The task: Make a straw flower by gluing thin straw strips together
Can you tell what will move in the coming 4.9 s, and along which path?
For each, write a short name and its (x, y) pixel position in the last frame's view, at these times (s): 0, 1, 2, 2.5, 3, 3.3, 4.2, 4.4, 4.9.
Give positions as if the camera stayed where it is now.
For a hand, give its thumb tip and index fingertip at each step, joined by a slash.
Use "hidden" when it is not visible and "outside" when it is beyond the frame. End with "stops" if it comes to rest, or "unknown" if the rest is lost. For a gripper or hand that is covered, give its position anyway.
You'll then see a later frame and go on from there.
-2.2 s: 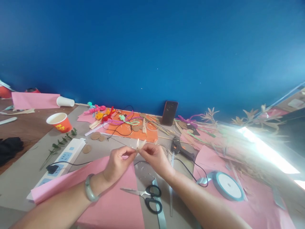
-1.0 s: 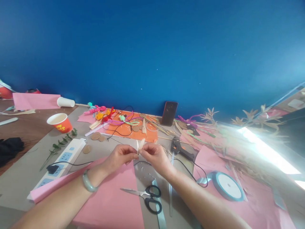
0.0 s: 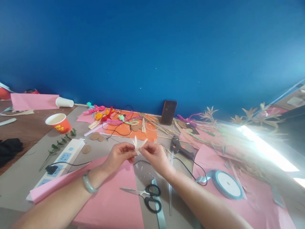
left hand: (137, 152)/(135, 150) (138, 153)/(135, 154) (138, 153)/(137, 156) (138, 154)/(137, 154) (138, 155)/(137, 159) stops

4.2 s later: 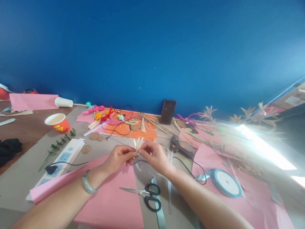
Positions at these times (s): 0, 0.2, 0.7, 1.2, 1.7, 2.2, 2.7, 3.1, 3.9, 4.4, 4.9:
black hot glue gun: (177, 146) (177, 146) (177, 146) (176, 146) (176, 146) (187, 141) (166, 151) (154, 155) (153, 155) stops
right hand: (140, 150)/(141, 154) (140, 149)/(141, 154) (138, 149)/(140, 154) (163, 126)/(161, 127) (182, 152)/(184, 150) (189, 148)/(192, 142) (163, 155)/(162, 162) (152, 161)/(157, 174) (152, 161)/(161, 180) (152, 162)/(162, 182) (151, 163)/(160, 180)

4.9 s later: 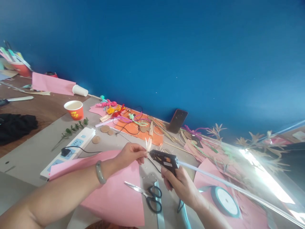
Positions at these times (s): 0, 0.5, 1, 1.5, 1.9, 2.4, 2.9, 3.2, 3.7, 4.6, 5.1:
black hot glue gun: (165, 161) (165, 161) (166, 160) (173, 158) (188, 150) (184, 154) (187, 155) stops
right hand: (162, 166)/(167, 184) (162, 167)/(166, 181) (163, 166)/(167, 182) (167, 163)/(169, 177) (184, 155)/(186, 155) (186, 159)/(188, 155) (162, 158)/(160, 158) (153, 152)/(151, 157) (152, 152)/(153, 160) stops

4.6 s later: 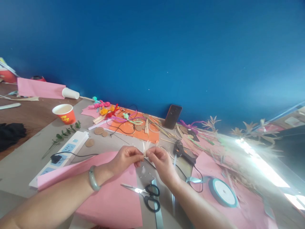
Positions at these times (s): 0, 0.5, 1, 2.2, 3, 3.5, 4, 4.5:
right hand: (147, 150)/(148, 158) (147, 151)/(147, 158) (147, 152)/(147, 159) (147, 153)/(146, 157) (147, 153)/(146, 157) (153, 150)/(153, 151) (148, 153)/(148, 152) (141, 156)/(143, 158)

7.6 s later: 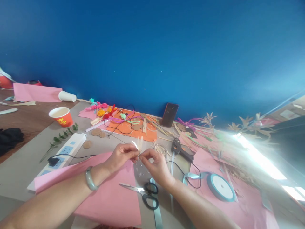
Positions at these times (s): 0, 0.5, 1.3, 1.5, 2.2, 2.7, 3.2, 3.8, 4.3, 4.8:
left hand: (140, 152)/(139, 155) (140, 152)/(139, 156) (139, 152)/(140, 154) (139, 152)/(140, 154) (141, 155)/(141, 154) (140, 154)/(139, 155) (140, 160)/(140, 161) (137, 153)/(138, 154) stops
right hand: (141, 156)/(141, 159) (141, 156)/(141, 159) (142, 155)/(141, 159) (142, 155)/(141, 158) (141, 155)/(141, 158) (145, 154)/(146, 155) (158, 138)/(159, 142) unknown

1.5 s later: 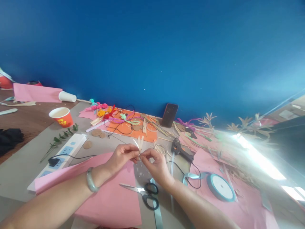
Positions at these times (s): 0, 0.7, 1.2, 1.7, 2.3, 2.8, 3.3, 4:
small straw flower: (139, 144) (138, 144) (136, 143) (139, 151) (136, 145) stops
left hand: (140, 152)/(140, 154) (141, 155)/(141, 154) (140, 154)/(139, 155) (141, 160)/(140, 161) (138, 153)/(138, 154) stops
right hand: (142, 155)/(142, 159) (142, 155)/(141, 158) (146, 155)/(146, 155) (158, 138)/(159, 142) unknown

